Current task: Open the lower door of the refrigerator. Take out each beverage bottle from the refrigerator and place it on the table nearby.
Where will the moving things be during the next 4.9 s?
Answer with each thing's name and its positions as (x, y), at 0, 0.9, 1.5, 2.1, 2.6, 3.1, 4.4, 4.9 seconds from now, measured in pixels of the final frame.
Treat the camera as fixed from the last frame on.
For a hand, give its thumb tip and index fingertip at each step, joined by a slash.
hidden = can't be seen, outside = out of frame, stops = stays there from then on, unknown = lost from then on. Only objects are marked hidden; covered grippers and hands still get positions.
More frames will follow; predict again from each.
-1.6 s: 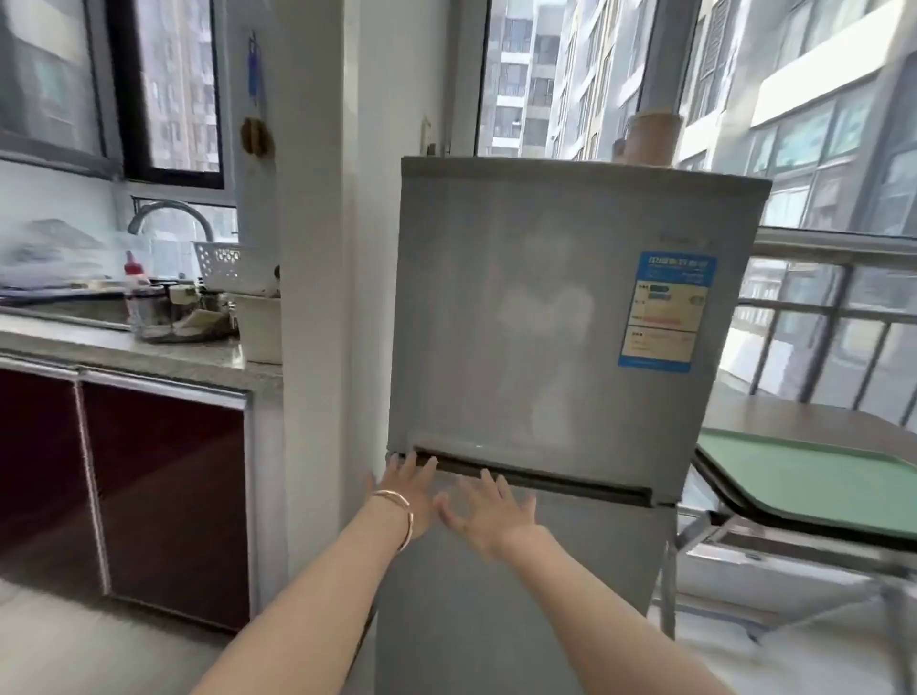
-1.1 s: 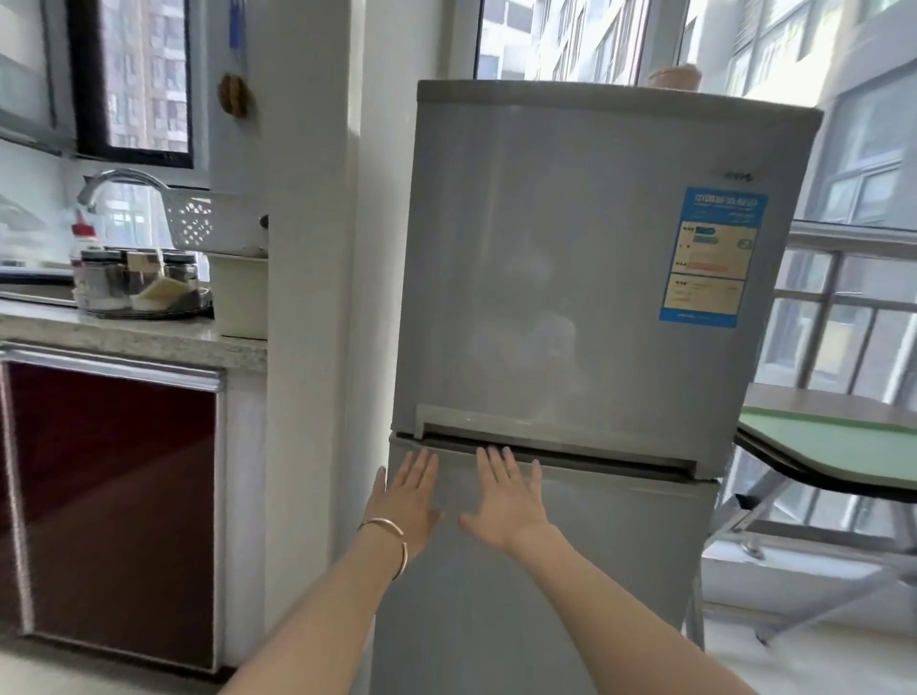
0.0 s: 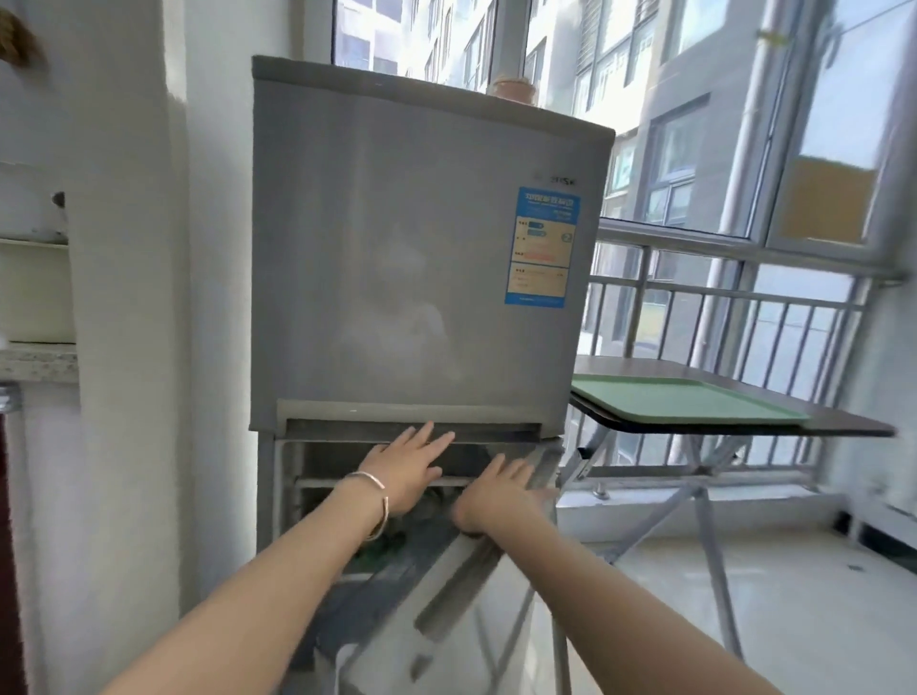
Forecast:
gray lower refrigerator door: (466, 609) (715, 666) (722, 641) stops
green-capped water bottle with green and white label: hidden (465, 516) (465, 516) (465, 516) (460, 507) (461, 513) (638, 333) (606, 324)
left hand: (439, 465)/(452, 429) (726, 545)/(703, 495) (584, 517)/(574, 475) (452, 535)/(446, 509) (443, 536)/(440, 510) (452, 552)/(450, 509) (634, 346)/(626, 358) (620, 341)/(595, 342)
right hand: (465, 504)/(508, 451) (712, 603)/(745, 504) (559, 537)/(568, 459) (453, 577)/(462, 526) (454, 544)/(456, 526) (469, 550)/(464, 523) (624, 386)/(630, 378) (595, 360)/(598, 358)

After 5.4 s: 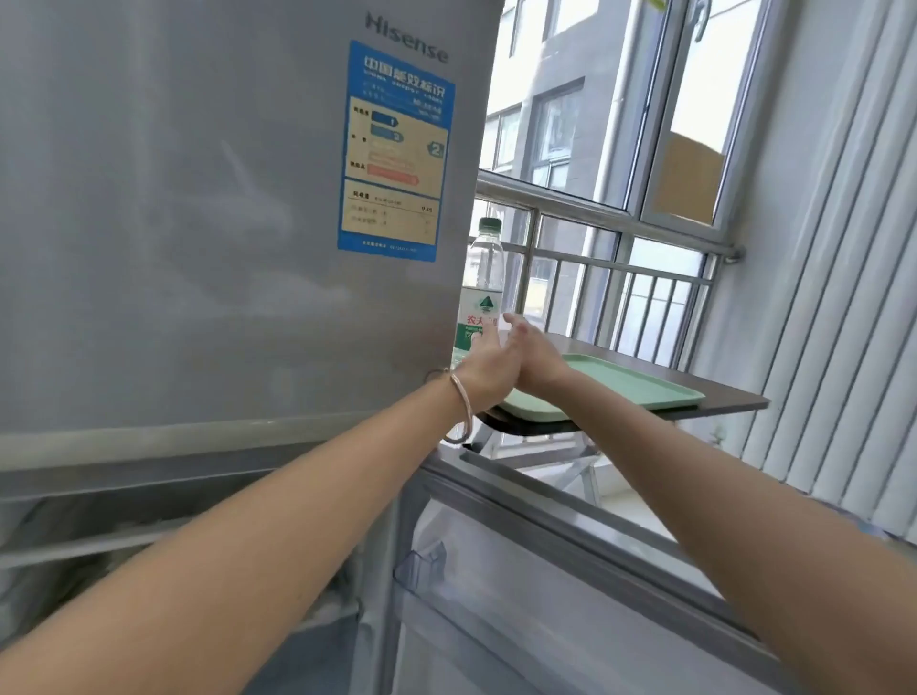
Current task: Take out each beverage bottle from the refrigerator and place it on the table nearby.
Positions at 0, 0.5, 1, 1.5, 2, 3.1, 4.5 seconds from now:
red-capped water bottle with red label: (257, 554) (257, 554) (257, 554) (257, 564) (263, 589) (546, 311) (526, 294)
left hand: (520, 321)/(493, 324) (363, 571)/(356, 509) (259, 655)/(253, 596) (244, 638)/(231, 586) (253, 641)/(239, 551) (552, 266)/(504, 272) (528, 393)/(512, 339)
right hand: (496, 352)/(501, 333) (312, 629)/(355, 486) outside/(257, 600) (258, 643)/(241, 608) (287, 603)/(263, 578) (521, 383)/(522, 346) (461, 439)/(491, 347)

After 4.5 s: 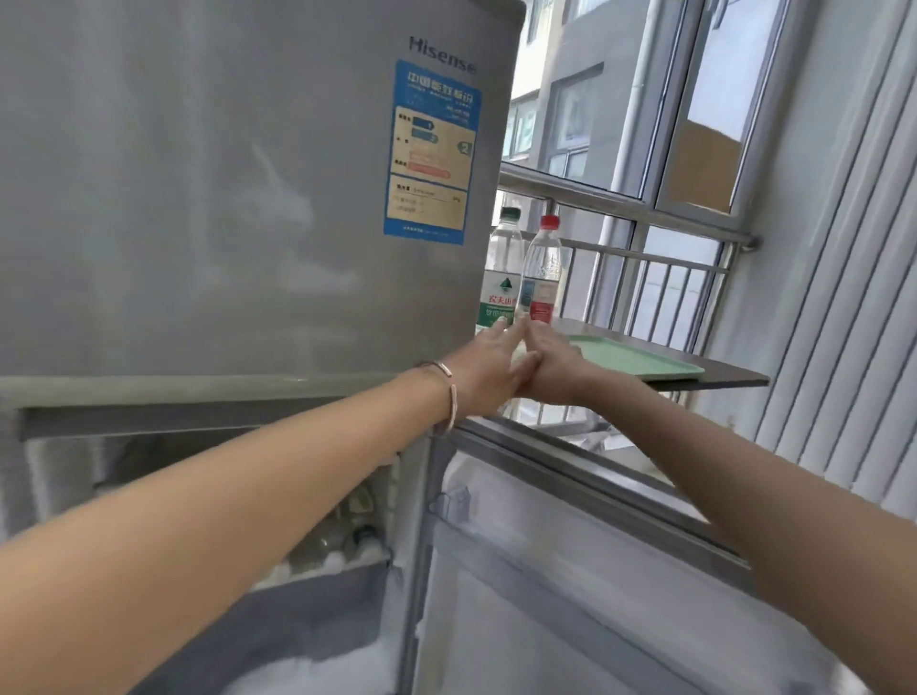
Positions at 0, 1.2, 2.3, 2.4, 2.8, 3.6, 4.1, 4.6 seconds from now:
unlabeled clear bottle with green cap: hidden (260, 522) (433, 409) (475, 355) (598, 261) (575, 287) stops
left hand: (539, 353)/(525, 310) (210, 554)/(176, 516) (468, 358)/(435, 343) (510, 295)/(460, 261) (602, 279)/(578, 277) (596, 317)/(577, 327) (453, 409)/(453, 410) (247, 561)/(248, 530)
right hand: (482, 394)/(507, 320) (267, 547)/(247, 529) (416, 520)/(417, 451) (439, 456)/(457, 397) (558, 328)/(589, 305) (572, 332)/(589, 306) (433, 450)/(448, 401) (250, 621)/(252, 557)

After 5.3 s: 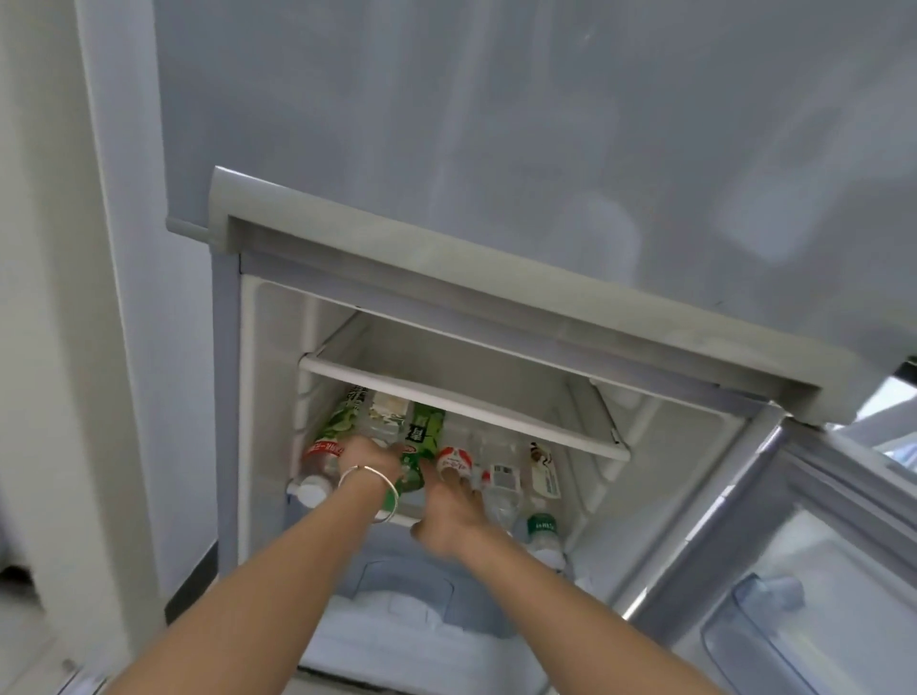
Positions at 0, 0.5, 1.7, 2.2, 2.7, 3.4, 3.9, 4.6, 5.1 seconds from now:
short white-capped bottle with yellow-green label: (381, 426) (386, 449) outside outside outside stops
pale drink bottle with white cap and green neck band: (543, 502) (543, 502) (543, 502) (543, 502) (543, 502) (543, 502) (544, 496) (560, 566) outside
left hand: (409, 444)/(377, 454) (372, 424)/(366, 458) outside outside outside (528, 524)/(513, 533) (499, 557)/(514, 491) (588, 573)/(592, 479) outside
right hand: (419, 528)/(422, 454) (425, 546)/(440, 451) outside outside outside (514, 553)/(518, 534) (517, 574)/(525, 543) (603, 464)/(601, 417) outside

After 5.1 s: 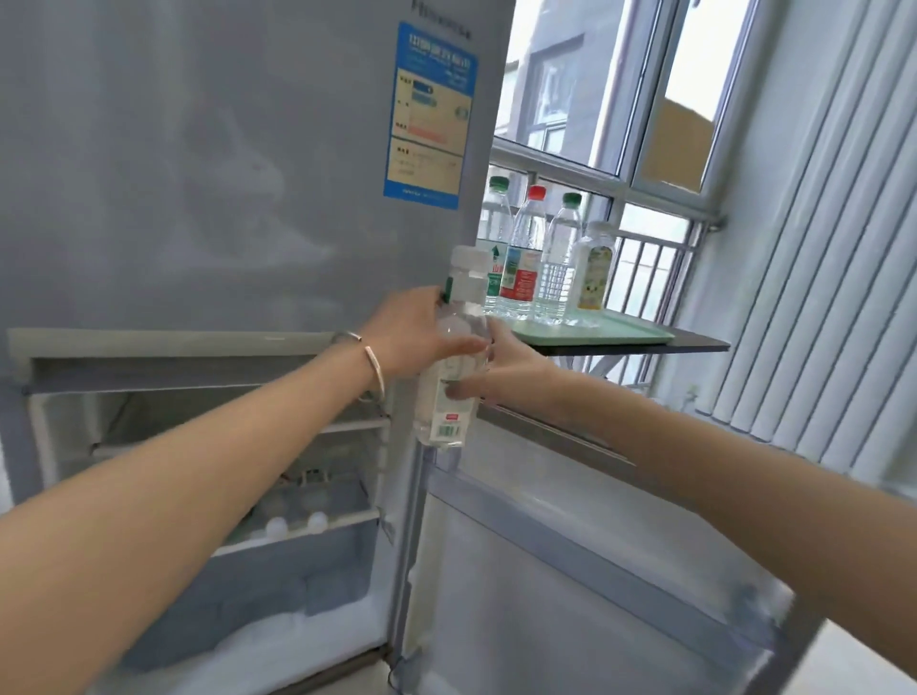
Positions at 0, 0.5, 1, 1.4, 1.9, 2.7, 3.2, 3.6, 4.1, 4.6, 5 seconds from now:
pale drink bottle with white cap and green neck band: (456, 348) (524, 246) (508, 260) stops
clear white-capped water bottle with red and white label: (315, 499) (315, 499) (315, 499) (315, 499) (315, 499) (336, 455) (351, 483) (477, 305) (578, 250) (553, 259) (549, 261)
left hand: (490, 342)/(471, 316) (539, 253)/(516, 234) (543, 274)/(514, 252) (453, 344)/(447, 314) (334, 507)/(337, 459) (313, 520)/(310, 472) (391, 462)/(383, 427) (525, 268)/(476, 223) (579, 277)/(566, 275) (564, 292)/(554, 294) (416, 409)/(415, 416)
right hand: (452, 394)/(465, 333) (517, 280)/(521, 263) (521, 287)/(533, 264) (460, 346)/(448, 337) (333, 527)/(329, 499) (333, 508)/(318, 483) (357, 422)/(356, 389) (438, 370)/(464, 307) (548, 293)/(561, 267) (559, 281)/(572, 267) (423, 385)/(423, 402)

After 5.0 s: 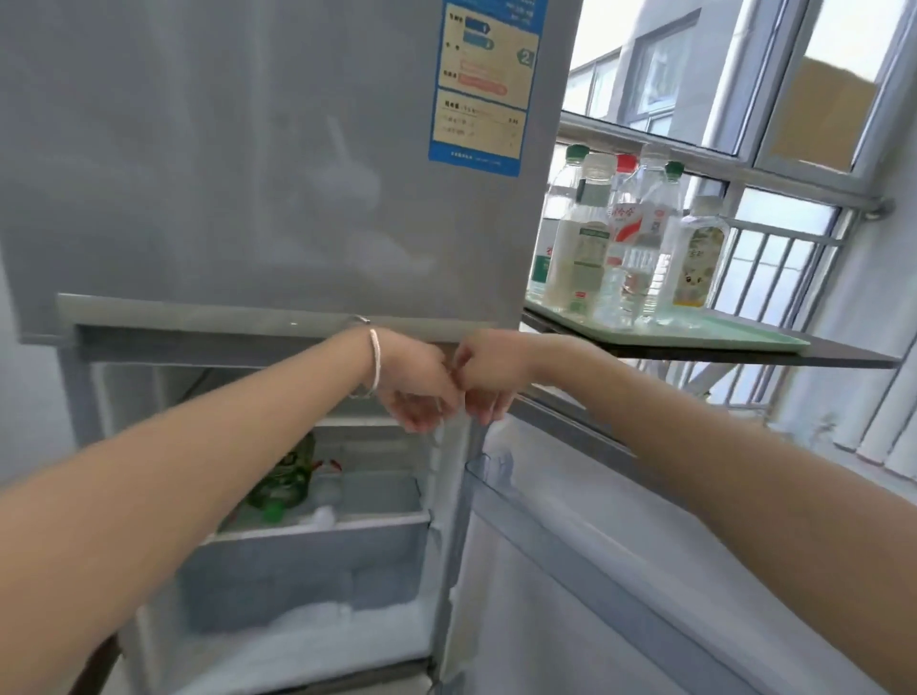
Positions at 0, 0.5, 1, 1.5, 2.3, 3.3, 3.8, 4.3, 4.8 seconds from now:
clear white-capped water bottle with red and white label: (325, 490) (325, 490) (326, 478) (380, 490) (667, 201) (687, 246) (675, 251) hidden hidden
green tea bottle with bright green cap: (284, 480) (284, 480) (284, 480) (284, 480) (284, 480) (284, 480) (284, 480) (284, 480) (265, 471)
left hand: (452, 410)/(449, 419) (308, 483)/(311, 482) (289, 517)/(291, 500) (393, 478)/(391, 429) (666, 156)/(617, 138) (660, 277)/(644, 293) (349, 446)/(337, 451) (252, 503)/(254, 456) (231, 531)/(230, 491)
right hand: (461, 383)/(461, 402) (331, 506)/(324, 481) (325, 532)/(320, 503) (379, 423)/(363, 400) (645, 257)/(634, 243) (690, 257)/(692, 236) (351, 457)/(354, 457) (270, 527)/(260, 510) (277, 529)/(273, 506)

